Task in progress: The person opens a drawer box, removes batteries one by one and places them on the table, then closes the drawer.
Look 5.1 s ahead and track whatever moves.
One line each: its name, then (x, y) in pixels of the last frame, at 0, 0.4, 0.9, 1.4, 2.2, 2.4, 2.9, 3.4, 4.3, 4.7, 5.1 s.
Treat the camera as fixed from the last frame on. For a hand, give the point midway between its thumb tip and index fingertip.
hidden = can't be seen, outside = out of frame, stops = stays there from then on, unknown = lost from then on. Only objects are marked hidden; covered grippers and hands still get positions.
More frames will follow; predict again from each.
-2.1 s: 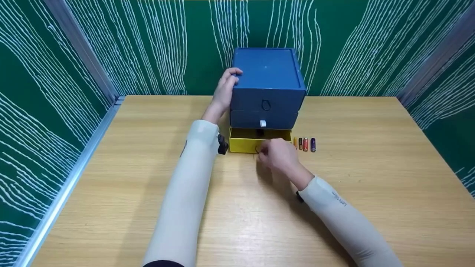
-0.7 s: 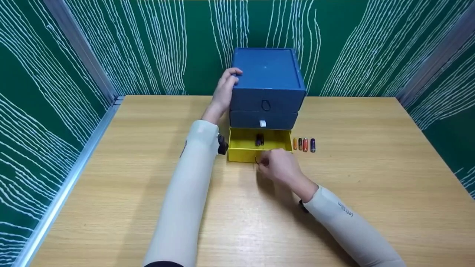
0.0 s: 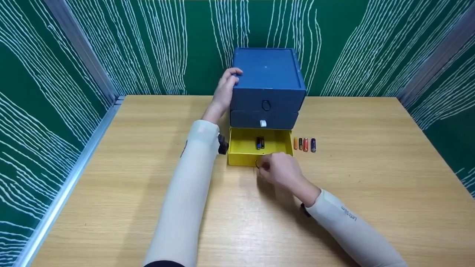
right hand: (269, 168) (269, 170) (269, 173) (269, 168) (273, 146) stops

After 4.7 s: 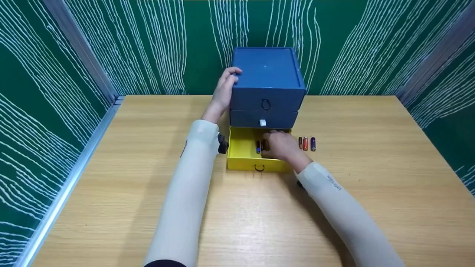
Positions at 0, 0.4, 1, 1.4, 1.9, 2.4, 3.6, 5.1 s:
black battery with gold markings: (263, 146) (263, 146) (262, 145) (264, 144) (274, 141) (285, 139) (312, 144) (320, 147)
right hand: (273, 147) (272, 146) (271, 145) (273, 144) (283, 141) (294, 138) (320, 144) (331, 147)

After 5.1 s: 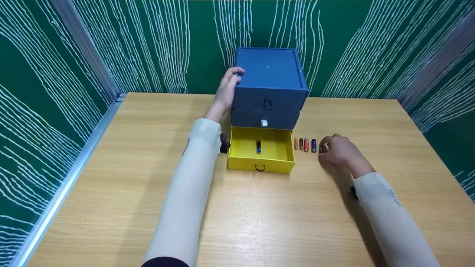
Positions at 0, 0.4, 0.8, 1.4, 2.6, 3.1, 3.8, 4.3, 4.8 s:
right hand: (331, 149) (326, 142) (318, 141) (296, 139) (267, 146) stops

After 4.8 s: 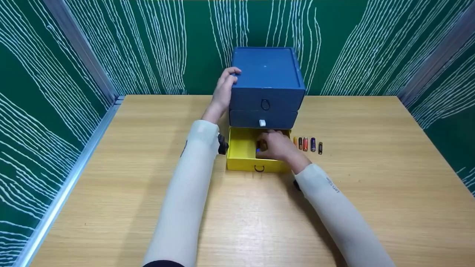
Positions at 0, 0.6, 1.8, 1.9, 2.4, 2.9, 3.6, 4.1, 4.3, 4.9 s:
blue and black battery: (258, 147) (257, 147) (261, 144) (261, 144) (269, 141) (284, 139) (299, 135) (310, 137) (314, 139) (325, 142)
right hand: (266, 148) (266, 148) (270, 144) (271, 144) (279, 142) (292, 139) (307, 136) (318, 138) (323, 139) (333, 142)

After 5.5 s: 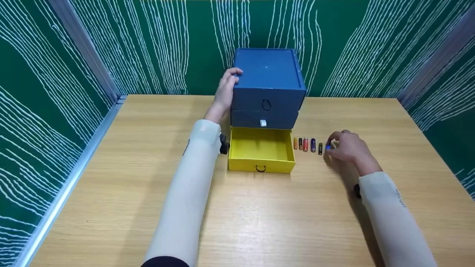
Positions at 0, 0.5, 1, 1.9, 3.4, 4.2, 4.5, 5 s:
right hand: (337, 145) (338, 147) (338, 147) (332, 140) (306, 146) (284, 168) (279, 172) (273, 175)

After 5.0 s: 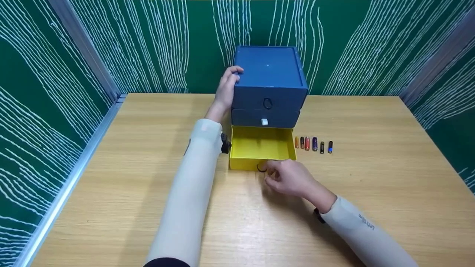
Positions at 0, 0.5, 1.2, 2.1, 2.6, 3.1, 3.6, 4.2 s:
yellow drawer with black loop handle: (263, 149) (262, 149) (263, 147) (263, 143) (263, 141) (263, 137) stops
right hand: (275, 174) (271, 175) (271, 172) (271, 163) (270, 157) (270, 151) (271, 147) (271, 144)

